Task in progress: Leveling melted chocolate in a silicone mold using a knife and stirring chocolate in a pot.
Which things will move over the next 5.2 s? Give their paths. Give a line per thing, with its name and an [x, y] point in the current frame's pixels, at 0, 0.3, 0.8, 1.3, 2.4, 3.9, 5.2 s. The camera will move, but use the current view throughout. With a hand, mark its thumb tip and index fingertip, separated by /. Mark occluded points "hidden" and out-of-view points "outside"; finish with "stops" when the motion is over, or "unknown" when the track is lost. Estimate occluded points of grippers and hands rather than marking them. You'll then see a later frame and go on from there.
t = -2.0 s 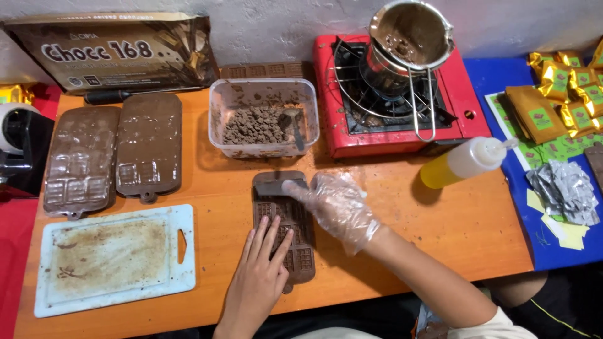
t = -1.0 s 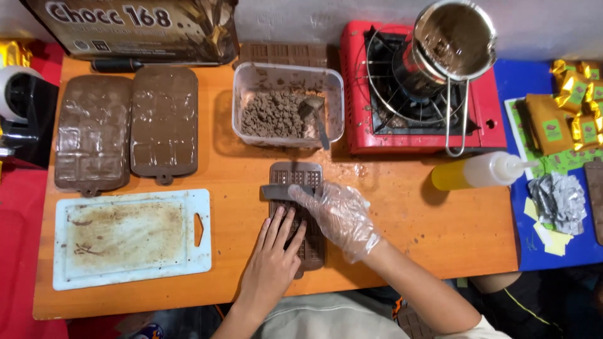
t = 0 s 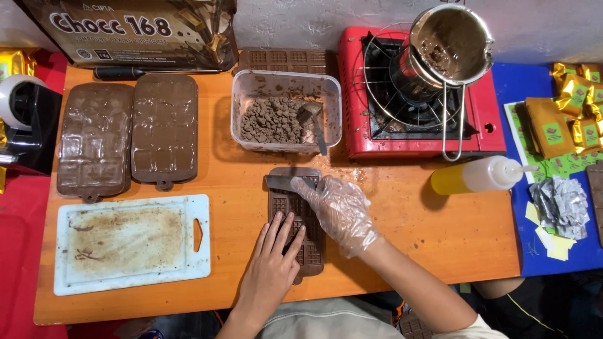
knife with white handle: [306, 186] [309, 179] [312, 185] [345, 184] [348, 209] [298, 187] [279, 192]
empty brown silicone chocolate mold: [296, 223] [296, 224] [298, 224] [296, 222] [283, 206] stops
left hand: [293, 256]/[306, 226] [292, 257]/[305, 227] [293, 257]/[307, 227] [335, 262]/[331, 230] [286, 244]/[304, 224] [294, 244]/[302, 225] [294, 247]/[297, 237]
right hand: [296, 194]/[320, 193] [336, 232]/[296, 171] [349, 235]/[298, 174] [373, 194]/[350, 185] [382, 225]/[337, 206] [346, 249]/[289, 185] [267, 197]/[293, 209]

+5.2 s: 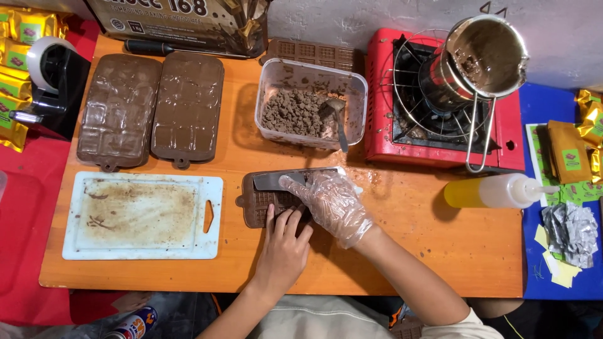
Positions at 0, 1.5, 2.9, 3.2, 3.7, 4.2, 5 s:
knife with white handle: [297, 182] [276, 151] [319, 206] [365, 252] [316, 246] [161, 210] [177, 207]
left hand: [303, 239]/[307, 230] [307, 244]/[313, 227] [299, 249]/[307, 237] [318, 244]/[324, 228] [286, 235]/[288, 228] [161, 220]/[148, 217] [258, 226]/[258, 205]
right hand: [285, 185]/[309, 201] [287, 148]/[287, 159] [324, 221]/[318, 195] [340, 227]/[322, 249] [300, 250]/[291, 213] [337, 223]/[332, 210] [332, 225]/[338, 222]

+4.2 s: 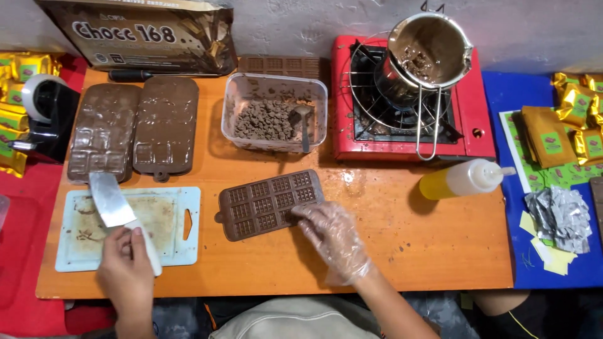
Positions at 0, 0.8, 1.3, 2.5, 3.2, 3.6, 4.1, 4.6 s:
empty brown silicone chocolate mold: [270, 204] [273, 206] [282, 200] stops
metal spoon: [303, 125] [303, 125] [303, 125] [480, 57] [451, 74] [448, 74] [438, 66] [448, 79]
left hand: [138, 232]/[128, 230] [228, 231]/[227, 211] [253, 230]/[248, 207] [253, 206]/[252, 194] [241, 207]/[241, 196] [243, 206]/[244, 196] stops
right hand: [299, 222]/[293, 210] [298, 225]/[304, 222] [312, 176]/[312, 154] [528, 56]/[514, 43] [502, 60]/[488, 50] [502, 51]/[490, 43] [480, 59]/[473, 40] [494, 65]/[488, 52]

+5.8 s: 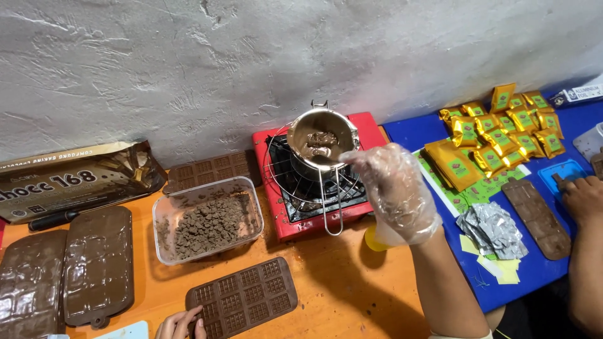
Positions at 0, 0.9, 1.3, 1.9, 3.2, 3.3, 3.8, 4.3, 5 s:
metal spoon: [339, 159] [350, 140] [330, 153] [348, 156] [350, 143] [349, 145] [346, 147] [340, 159] [355, 145]
right hand: [355, 157]/[342, 154] [363, 146]/[356, 139] [350, 155]/[337, 152] [360, 158]/[353, 154] [368, 150]/[361, 135] [363, 149]/[356, 137] [355, 152]/[351, 144] [354, 160]/[347, 151] [372, 147]/[360, 140]

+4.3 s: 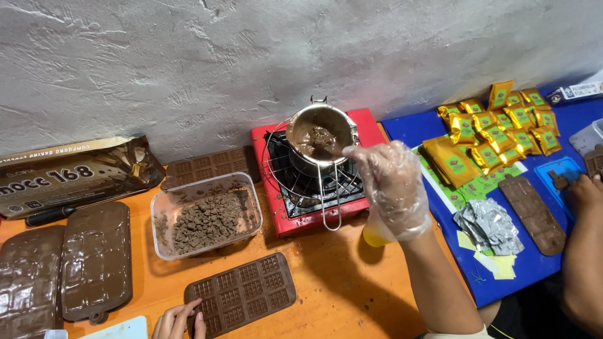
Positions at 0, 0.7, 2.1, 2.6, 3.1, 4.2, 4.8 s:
metal spoon: [339, 153] [354, 140] [342, 150] [339, 154] [321, 146] [342, 144] [330, 150]
right hand: [353, 155]/[346, 146] [371, 142]/[359, 135] [352, 148]/[347, 143] [354, 148]/[347, 148] [337, 148]/[330, 145] [349, 143]/[346, 139] [344, 151]/[337, 145]

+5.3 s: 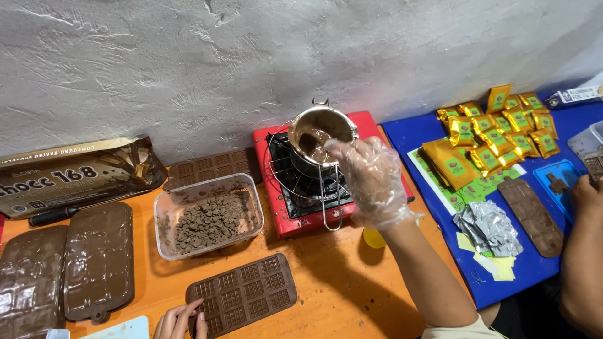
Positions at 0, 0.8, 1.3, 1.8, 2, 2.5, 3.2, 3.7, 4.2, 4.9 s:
metal spoon: [323, 146] [343, 168] [344, 165] [344, 162] [345, 161] [355, 163] [341, 156] [235, 232] [229, 227] [229, 227]
squeeze bottle of yellow oil: [377, 234] [377, 234] [377, 234] [377, 234] [377, 234] [377, 234] [377, 234] [377, 234] [377, 234] [412, 247]
left hand: [201, 312]/[203, 299] [200, 315]/[203, 300] [200, 316]/[202, 300] [200, 315]/[203, 299] [200, 315]/[203, 299] [200, 316]/[203, 301] [199, 317]/[202, 302] [199, 323]/[199, 308] stops
right hand: [335, 152]/[330, 148] [364, 199]/[363, 188] [369, 199]/[364, 187] [369, 203]/[368, 191] [366, 197]/[366, 185] [382, 184]/[374, 172] [387, 165]/[372, 157] [257, 224]/[268, 238] [260, 271]/[269, 247] [389, 253]/[413, 228]

